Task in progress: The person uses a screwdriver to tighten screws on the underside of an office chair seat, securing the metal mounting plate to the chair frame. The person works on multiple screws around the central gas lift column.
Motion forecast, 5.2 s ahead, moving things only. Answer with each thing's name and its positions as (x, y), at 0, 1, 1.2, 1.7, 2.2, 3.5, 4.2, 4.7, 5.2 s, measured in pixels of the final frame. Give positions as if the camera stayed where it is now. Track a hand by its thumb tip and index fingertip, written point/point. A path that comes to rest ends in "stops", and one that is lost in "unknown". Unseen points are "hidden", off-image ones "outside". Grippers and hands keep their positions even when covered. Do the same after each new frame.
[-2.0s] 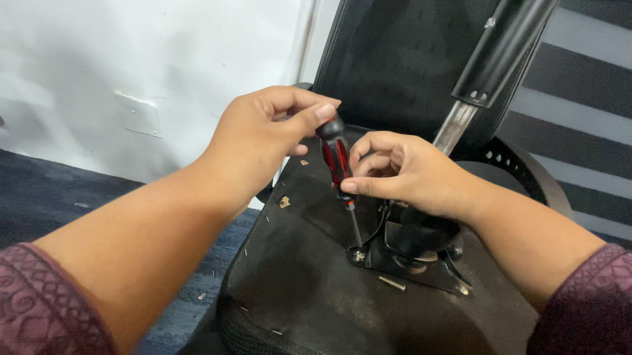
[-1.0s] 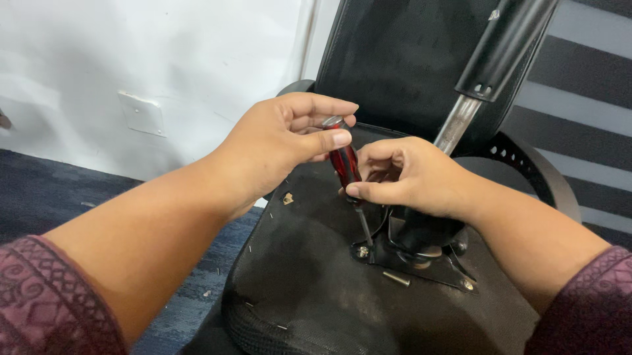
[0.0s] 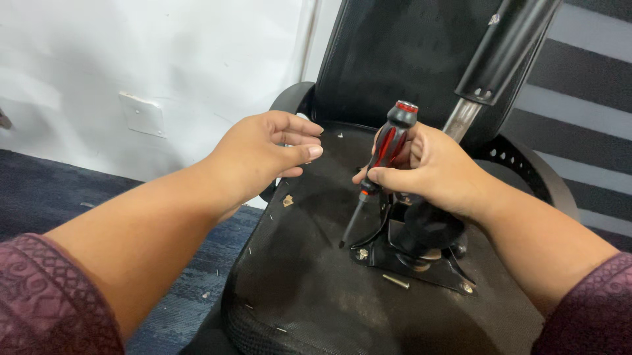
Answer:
red and black screwdriver: (379, 166) (393, 161) (391, 164) (390, 164) (388, 169) (368, 176) (368, 176) (368, 174) (364, 171)
left hand: (317, 150)/(317, 135) (313, 146)/(315, 132) (313, 144)/(314, 132) (314, 144)/(313, 130) (318, 148)/(320, 132) (366, 131)/(373, 112) (371, 126)/(383, 108) (370, 129)/(381, 103) (363, 134)/(370, 103)
right hand: (372, 173)/(375, 149) (383, 166)/(392, 144) (380, 172)/(384, 147) (379, 172)/(385, 149) (377, 185)/(375, 160) (370, 191)/(361, 177) (370, 190)/(358, 176) (370, 190)/(356, 166) (370, 186)/(374, 175)

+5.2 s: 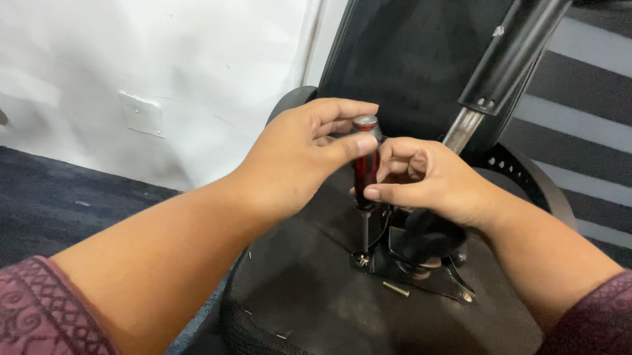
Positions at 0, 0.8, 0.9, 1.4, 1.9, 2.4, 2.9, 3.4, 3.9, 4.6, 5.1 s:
left hand: (366, 143)/(373, 112) (368, 135)/(373, 113) (370, 140)/(369, 118) (365, 135)/(364, 123) (368, 136)/(367, 125) (373, 141)/(378, 127) stops
right hand: (371, 194)/(375, 183) (373, 192)/(361, 180) (369, 198)/(357, 175) (370, 199)/(358, 179) (374, 198)/(360, 177) (373, 196)/(361, 180) (373, 198)/(358, 175) (370, 202)/(358, 183) stops

